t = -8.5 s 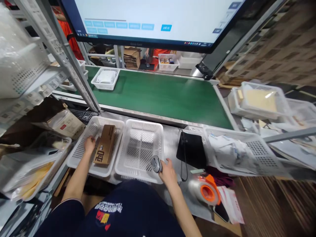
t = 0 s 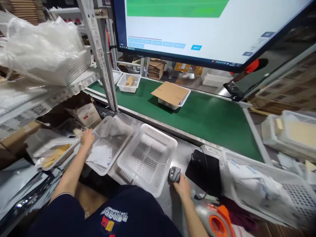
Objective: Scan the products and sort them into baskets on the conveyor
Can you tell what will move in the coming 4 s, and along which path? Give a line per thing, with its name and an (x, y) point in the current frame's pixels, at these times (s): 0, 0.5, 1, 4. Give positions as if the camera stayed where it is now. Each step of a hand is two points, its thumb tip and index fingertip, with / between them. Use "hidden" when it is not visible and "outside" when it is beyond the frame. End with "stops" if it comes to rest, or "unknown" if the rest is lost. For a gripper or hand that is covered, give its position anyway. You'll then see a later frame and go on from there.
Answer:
grey handheld barcode scanner: (174, 174) (166, 173) (151, 171) hidden
white perforated plastic basket: (107, 144) (110, 137) stops
crumpled white wrapper: (105, 130) (105, 130) (102, 137) (204, 163)
left hand: (94, 135)/(94, 132) (104, 137)/(103, 136) (115, 143)/(113, 143) unknown
right hand: (176, 180)/(178, 175) (167, 180)/(167, 172) (157, 179)/(153, 164) (206, 159)/(206, 159)

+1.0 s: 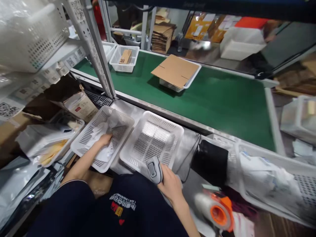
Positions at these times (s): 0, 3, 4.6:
flat white pouch: (104, 153) (104, 153) (104, 145)
small translucent product packet: (115, 121) hidden (150, 153)
crumpled white wrapper: (100, 130) (217, 161) hidden
right hand: (161, 178)/(156, 161) (221, 159)/(220, 157) (155, 162)/(155, 157)

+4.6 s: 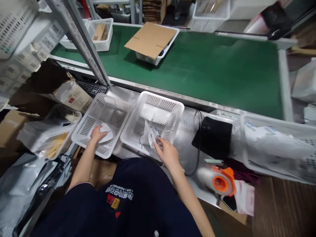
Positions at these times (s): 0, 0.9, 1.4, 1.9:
flat white pouch: (105, 134) (158, 147) (158, 148) (145, 129)
small translucent product packet: (150, 135) (158, 128) stops
right hand: (156, 143)/(156, 139) (168, 145)/(158, 139) (169, 158)/(165, 167) (153, 140)/(150, 141)

